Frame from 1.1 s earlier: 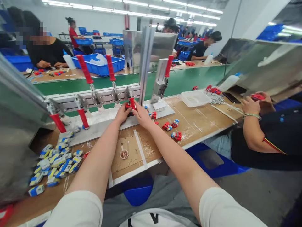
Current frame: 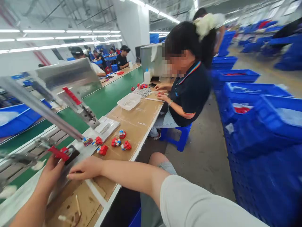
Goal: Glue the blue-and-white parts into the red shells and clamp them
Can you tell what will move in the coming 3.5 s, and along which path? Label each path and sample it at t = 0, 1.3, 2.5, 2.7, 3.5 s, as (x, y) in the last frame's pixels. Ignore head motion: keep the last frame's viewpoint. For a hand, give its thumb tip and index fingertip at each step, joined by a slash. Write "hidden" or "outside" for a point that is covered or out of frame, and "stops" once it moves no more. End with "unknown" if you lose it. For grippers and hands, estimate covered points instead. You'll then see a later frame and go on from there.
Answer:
red plastic shell: hidden (51, 204) (63, 200) stops
thin glue applicator stick: (67, 221) (71, 226) (60, 193) (59, 195) (64, 190)
left hand: (69, 155)/(69, 149) (64, 198)/(61, 191) (74, 197)/(73, 190) stops
right hand: (68, 180)/(74, 178) (64, 223)/(79, 212) (57, 184)/(77, 181) (57, 185)/(77, 182) (65, 180)/(80, 179)

